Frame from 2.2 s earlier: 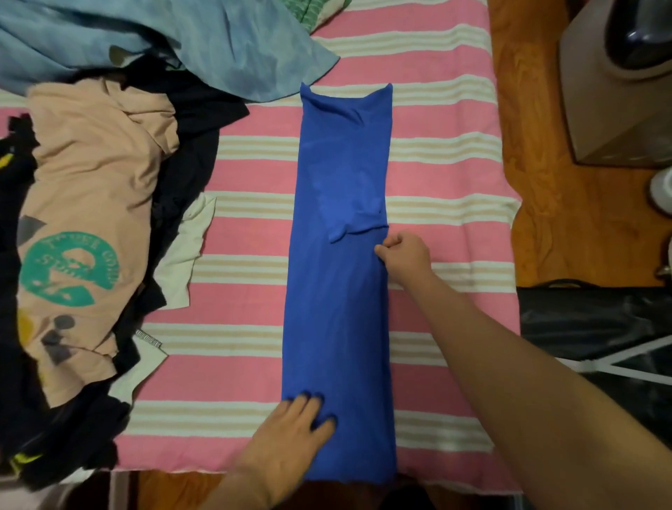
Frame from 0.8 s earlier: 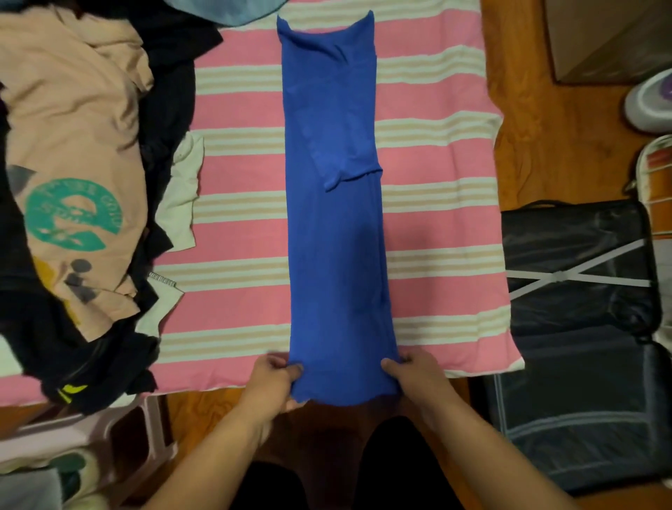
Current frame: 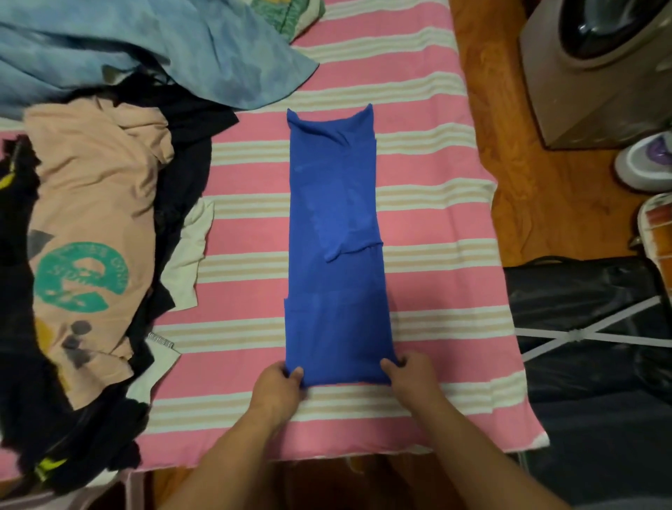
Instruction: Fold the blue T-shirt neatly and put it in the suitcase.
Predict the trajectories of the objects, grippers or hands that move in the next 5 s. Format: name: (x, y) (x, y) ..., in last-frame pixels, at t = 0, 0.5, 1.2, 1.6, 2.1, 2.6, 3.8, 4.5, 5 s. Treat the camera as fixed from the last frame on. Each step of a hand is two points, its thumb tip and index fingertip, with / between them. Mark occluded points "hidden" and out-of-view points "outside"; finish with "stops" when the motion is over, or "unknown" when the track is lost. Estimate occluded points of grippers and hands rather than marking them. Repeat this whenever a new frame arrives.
blue T-shirt: (336, 254) (339, 329) (337, 263) (337, 269) (335, 352) stops
left hand: (298, 370)/(299, 376) (287, 318)/(279, 316) (294, 166)/(288, 172) (298, 183)/(291, 184) (282, 335)/(288, 320) (296, 269)/(294, 267) (302, 394)/(301, 370) (293, 353)/(304, 341) (295, 406)/(288, 387)
right hand: (386, 362)/(390, 371) (393, 304)/(396, 306) (366, 192)/(372, 198) (369, 181)/(370, 179) (389, 332)/(377, 316) (373, 268)/(380, 251) (372, 389)/(373, 361) (380, 342)/(369, 339) (384, 400)/(381, 376)

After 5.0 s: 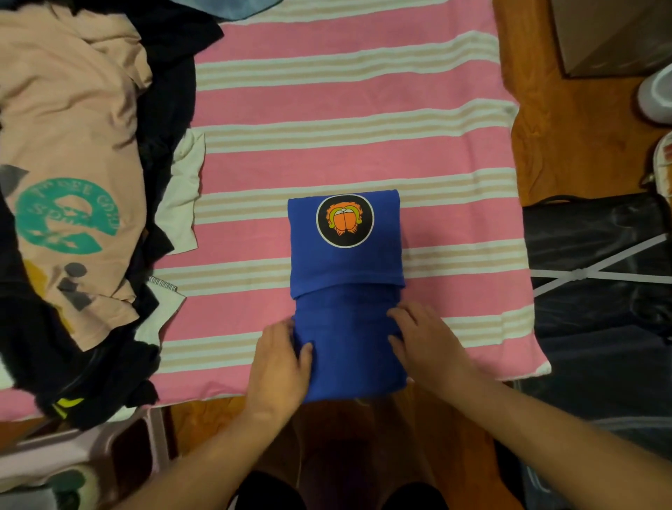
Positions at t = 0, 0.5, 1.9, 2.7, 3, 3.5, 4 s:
blue T-shirt: (348, 294) (348, 293) (353, 287) (333, 295) (332, 330) (429, 325) (517, 416)
left hand: (306, 343)/(298, 326) (297, 314)/(289, 320) (331, 293)/(330, 260) (317, 326)/(307, 287) (312, 325)/(306, 323) (356, 286)/(379, 277) (576, 433)/(589, 445)
right hand: (394, 335)/(391, 313) (394, 309)/(399, 295) (394, 246)/(398, 239) (359, 286)/(377, 248) (362, 318)/(376, 278) (446, 317)/(457, 287) (568, 430)/(564, 415)

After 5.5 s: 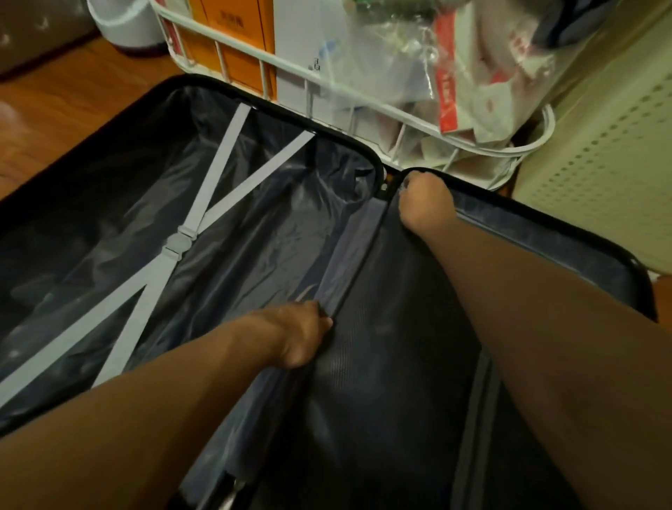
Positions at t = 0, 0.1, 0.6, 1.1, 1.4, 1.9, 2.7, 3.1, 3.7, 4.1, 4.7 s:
gray zippered suitcase divider flap: (441, 373) (441, 373) (441, 373) (441, 373) (441, 373) (441, 373) (441, 373) (441, 373) (441, 373) (411, 395) (162, 293)
left hand: (328, 314)/(316, 315) (328, 314)/(318, 314) (327, 315)/(310, 312) (310, 400)/(287, 343) outside outside outside outside outside outside unknown
right hand: (407, 193)/(411, 186) (406, 194)/(411, 185) (502, 240)/(517, 224) (636, 363)/(636, 362) outside outside outside outside outside outside outside

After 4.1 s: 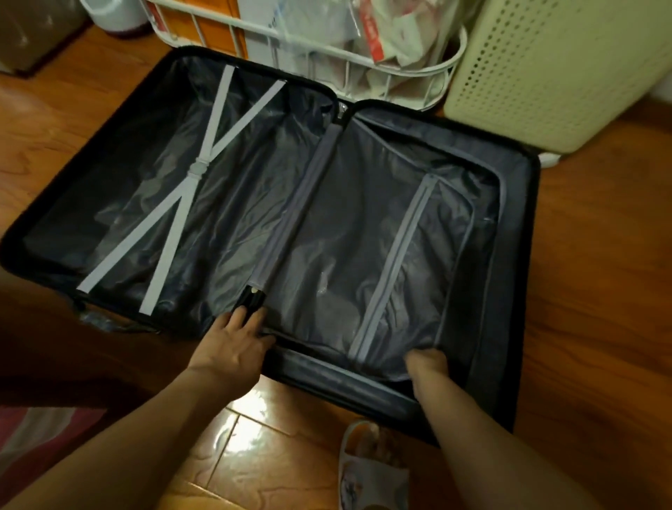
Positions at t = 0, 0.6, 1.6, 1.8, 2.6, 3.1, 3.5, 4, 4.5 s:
blue T-shirt: hidden hidden outside outside outside (373, 287) (400, 303) (332, 312) (315, 335)
gray zippered suitcase divider flap: (368, 252) (202, 164) (214, 188) (227, 204) stops
right hand: (406, 357)/(416, 360) (110, 171)/(117, 139) (193, 251)/(197, 225) outside unknown

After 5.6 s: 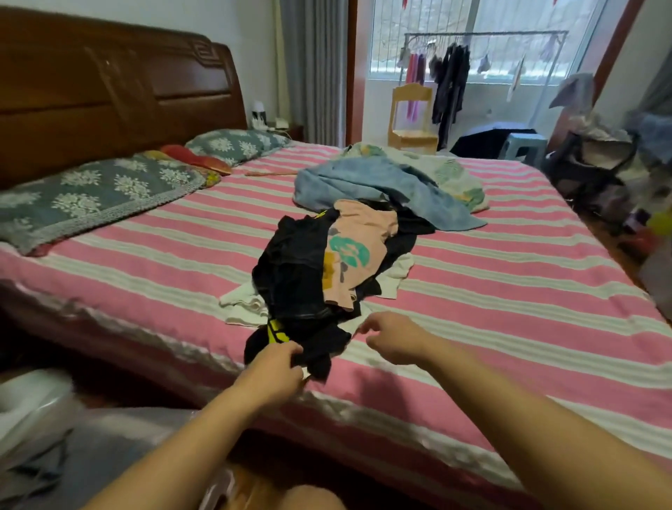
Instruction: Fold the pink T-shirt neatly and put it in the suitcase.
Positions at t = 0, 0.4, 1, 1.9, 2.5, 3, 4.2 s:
pink printed T-shirt: (355, 247) (360, 238) (469, 321) (467, 318) (451, 330) (458, 329) (440, 332)
left hand: (297, 367)/(303, 349) (302, 331)/(305, 313) (525, 402)/(517, 359) (564, 384)/(589, 379) (462, 382)/(465, 351) (446, 361)/(461, 350) (368, 336)/(342, 331)
right hand: (374, 336)/(362, 331) (358, 280)/(350, 277) outside/(669, 411) outside (664, 383)/(636, 390) outside (659, 426)/(654, 435)

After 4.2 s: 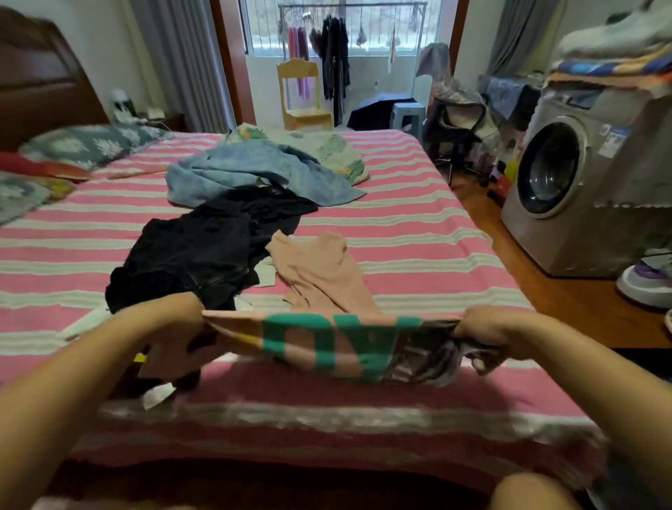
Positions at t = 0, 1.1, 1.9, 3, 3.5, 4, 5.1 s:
pink printed T-shirt: (331, 305) (359, 317) (359, 311) (354, 317) (341, 280) (313, 320) outside
left hand: (213, 335)/(182, 337) (207, 378)/(233, 366) (382, 339)/(382, 361) (376, 363)/(375, 353) (202, 134)/(206, 143) (159, 390)/(166, 387) outside
right hand: (465, 345)/(460, 354) (547, 385)/(522, 377) (395, 340)/(374, 327) (378, 355)/(362, 352) (442, 315)/(435, 308) (503, 329)/(495, 319) outside

